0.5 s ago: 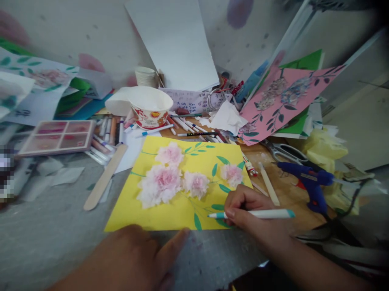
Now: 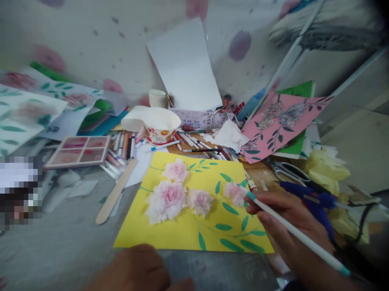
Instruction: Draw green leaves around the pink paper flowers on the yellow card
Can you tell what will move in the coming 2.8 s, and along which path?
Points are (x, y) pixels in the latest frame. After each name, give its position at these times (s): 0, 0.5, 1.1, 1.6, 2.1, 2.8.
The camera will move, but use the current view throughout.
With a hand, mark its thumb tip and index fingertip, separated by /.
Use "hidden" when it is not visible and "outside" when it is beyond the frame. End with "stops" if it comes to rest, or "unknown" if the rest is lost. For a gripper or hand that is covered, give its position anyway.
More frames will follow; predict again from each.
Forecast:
yellow card with pink paper flowers: (194, 198) (194, 198) (202, 200) (205, 192) (200, 212) (185, 203)
white marker with teal ends: (294, 231) hidden (270, 222) (268, 203) (249, 185) (264, 171)
left hand: (178, 279)/(180, 288) (168, 266)/(188, 247) (121, 224)/(110, 225) unknown

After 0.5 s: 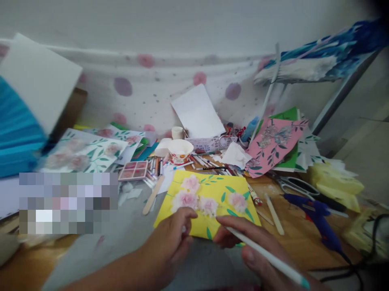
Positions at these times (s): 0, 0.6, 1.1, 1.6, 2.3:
yellow card with pink paper flowers: (207, 202) (213, 208) (216, 203) (210, 216) (198, 206)
white marker with teal ends: (265, 254) (268, 226) (266, 210) (248, 195) (254, 181)
left hand: (186, 234)/(197, 222) (158, 217)/(152, 218) unknown
right hand: (238, 254)/(222, 227) (259, 222)/(251, 218) (256, 208)/(254, 206) (241, 198)/(238, 194) (235, 173)/(228, 171)

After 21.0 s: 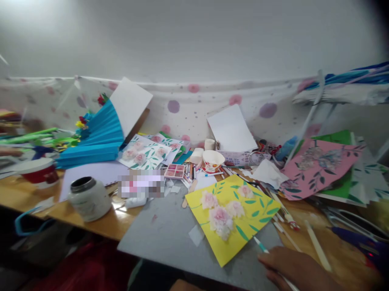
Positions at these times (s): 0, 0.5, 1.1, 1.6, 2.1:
yellow card with pink paper flowers: (230, 210) (230, 210) (230, 210) (228, 212) (221, 215)
white marker with teal ends: hidden hidden (284, 272) (281, 260) (272, 255)

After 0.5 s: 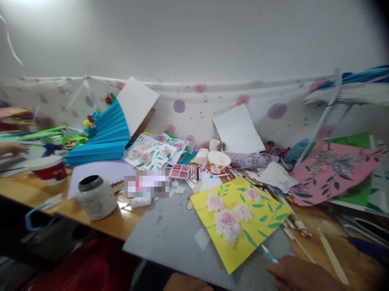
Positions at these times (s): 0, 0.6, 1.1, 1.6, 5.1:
yellow card with pink paper flowers: (238, 214) (238, 214) (234, 215) (227, 218) (228, 226)
white marker with teal ends: hidden (298, 284) (292, 270) (283, 264) (287, 246)

